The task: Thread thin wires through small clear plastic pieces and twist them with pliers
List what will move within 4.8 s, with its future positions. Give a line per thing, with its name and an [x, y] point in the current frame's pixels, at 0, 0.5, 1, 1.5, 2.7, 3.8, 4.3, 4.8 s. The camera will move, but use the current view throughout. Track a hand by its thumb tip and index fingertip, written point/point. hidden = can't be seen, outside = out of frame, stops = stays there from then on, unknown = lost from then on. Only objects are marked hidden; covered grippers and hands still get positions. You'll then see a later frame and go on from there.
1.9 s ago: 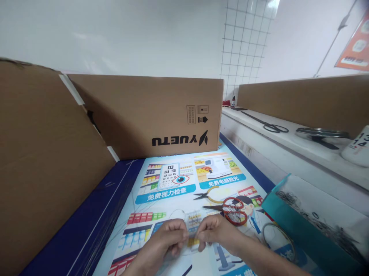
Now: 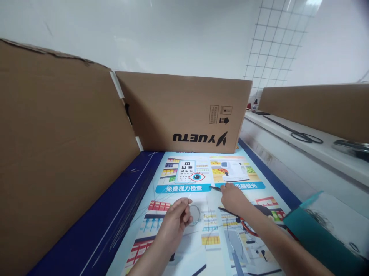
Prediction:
yellow-handled needle-nose pliers: [221, 189] [217, 206] [218, 209] [219, 209] [218, 208] [220, 221] [219, 220] [217, 216]
thin wire loop with small clear plastic piece: [199, 211] [203, 217] [204, 219] [205, 219] [206, 219] [206, 228] [207, 230] [208, 227]
left hand: [189, 200]/[191, 202] [193, 202]/[197, 207] [196, 204]/[200, 210] [197, 205]/[201, 210] [203, 209]/[203, 214] [204, 210]/[205, 219] [205, 210]/[206, 220] [202, 209]/[204, 218]
right hand: [226, 195]/[223, 191] [216, 209]/[212, 205] [215, 211]/[213, 211] [216, 211]/[214, 212] [222, 207]/[218, 202] [222, 213]/[217, 234] [220, 214]/[218, 234] [218, 213]/[217, 229]

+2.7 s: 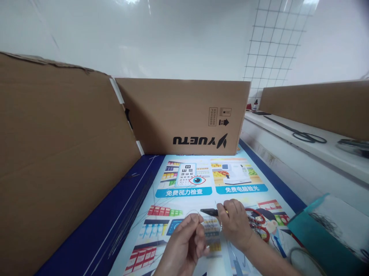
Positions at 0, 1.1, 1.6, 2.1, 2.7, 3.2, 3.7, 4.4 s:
yellow-handled needle-nose pliers: [217, 213] [219, 227] [218, 225] [216, 222] [214, 218] [222, 211] [223, 207] [219, 214]
thin wire loop with small clear plastic piece: [204, 225] [204, 235] [205, 237] [207, 234] [208, 231] [204, 229] [208, 224] [206, 223]
left hand: [201, 215]/[201, 219] [202, 215]/[203, 225] [203, 216]/[204, 226] [200, 214]/[203, 224] [200, 216]/[203, 226] [196, 212]/[197, 218] [195, 210]/[201, 209] [209, 223]/[204, 232]
right hand: [222, 212]/[217, 206] [221, 218]/[216, 241] [219, 220]/[218, 241] [217, 219]/[217, 235] [215, 218]/[221, 229] [219, 223]/[214, 218] [218, 212]/[218, 215] [211, 219]/[211, 223]

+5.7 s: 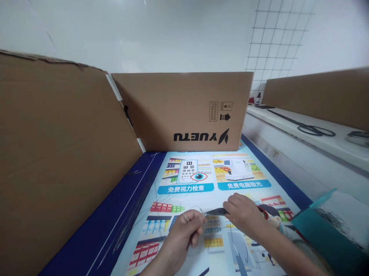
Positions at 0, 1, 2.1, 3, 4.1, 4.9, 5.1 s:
yellow-handled needle-nose pliers: [223, 212] [226, 212] [229, 219] [226, 254] [235, 204] stops
thin wire loop with small clear plastic piece: [205, 218] [205, 218] [205, 222] [208, 258] [211, 222] stops
left hand: [203, 214]/[203, 223] [203, 217]/[204, 225] [205, 223]/[204, 229] [209, 257]/[208, 265] [210, 219]/[210, 232] [201, 211]/[205, 215] [207, 216]/[209, 225]
right hand: [226, 213]/[228, 212] [225, 215]/[228, 214] [228, 223]/[234, 223] [228, 273]/outside [216, 223]/[215, 227] [221, 209]/[222, 217] [218, 214]/[219, 219]

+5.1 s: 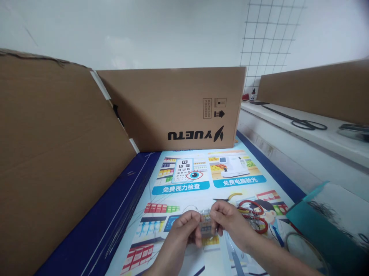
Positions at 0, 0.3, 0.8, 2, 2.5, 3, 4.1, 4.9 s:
yellow-handled needle-nose pliers: [229, 199] [229, 199] [229, 199] [229, 199] [229, 199] [229, 199] [216, 211] [214, 217]
thin wire loop with small clear plastic piece: [205, 220] [206, 222] [205, 221] [205, 218] [204, 221] [202, 221] [201, 222] [202, 227]
left hand: [201, 214]/[203, 223] [204, 220]/[204, 229] [202, 217]/[206, 227] [204, 218]/[204, 221] [202, 225]/[205, 223] [203, 218]/[199, 228] [192, 207]/[193, 216] [196, 211]/[196, 226]
right hand: [212, 212]/[213, 217] [211, 217]/[212, 221] [210, 216]/[210, 221] [211, 220]/[208, 224] [210, 224]/[207, 228] [210, 228]/[207, 228] [221, 217]/[213, 211] [218, 220]/[210, 214]

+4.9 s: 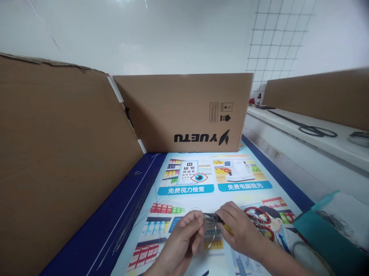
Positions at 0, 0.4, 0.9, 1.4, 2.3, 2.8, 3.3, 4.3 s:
yellow-handled needle-nose pliers: [221, 221] [221, 220] [220, 220] [219, 221] [221, 224] [222, 224] [222, 223] [220, 229]
thin wire loop with small clear plastic piece: [208, 230] [208, 230] [208, 231] [208, 231] [206, 232] [206, 231] [208, 232] [213, 243]
left hand: [203, 214]/[202, 228] [203, 214]/[201, 230] [204, 216]/[204, 222] [203, 217]/[204, 222] [204, 218]/[203, 230] [205, 218]/[203, 230] [205, 218]/[203, 232] [211, 231]/[208, 237]
right hand: [224, 224]/[215, 218] [224, 224]/[215, 215] [224, 224]/[216, 214] [223, 227]/[215, 217] [223, 230]/[216, 223] [224, 227]/[217, 222] [224, 227]/[217, 222] [225, 232]/[218, 227]

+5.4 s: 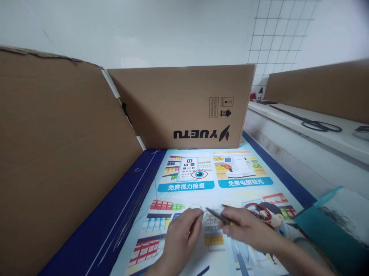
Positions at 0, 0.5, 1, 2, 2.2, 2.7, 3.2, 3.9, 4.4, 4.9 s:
yellow-handled needle-nose pliers: [224, 219] [220, 224] [219, 225] [222, 218] [223, 222] [220, 231] [221, 232] [222, 227] [225, 216] [222, 219]
thin wire loop with small clear plastic piece: [204, 214] [201, 211] [201, 212] [207, 226] [209, 233] [209, 240] [209, 242] [212, 238] [217, 227] [211, 224]
left hand: [201, 220]/[206, 215] [196, 221]/[204, 213] [198, 223]/[204, 216] [203, 217]/[198, 228] [207, 222]/[202, 233] [210, 225]/[210, 238] [212, 226]/[209, 238] [213, 228]/[213, 234] [212, 220]/[218, 223] [209, 217]/[208, 227]
right hand: [224, 226]/[224, 231] [219, 228]/[223, 235] [218, 229]/[224, 237] [226, 221]/[220, 217] [226, 224]/[220, 219] [227, 228]/[220, 225] [228, 229]/[222, 228] [228, 228]/[225, 229] [225, 222]/[222, 218] [222, 224]/[219, 219]

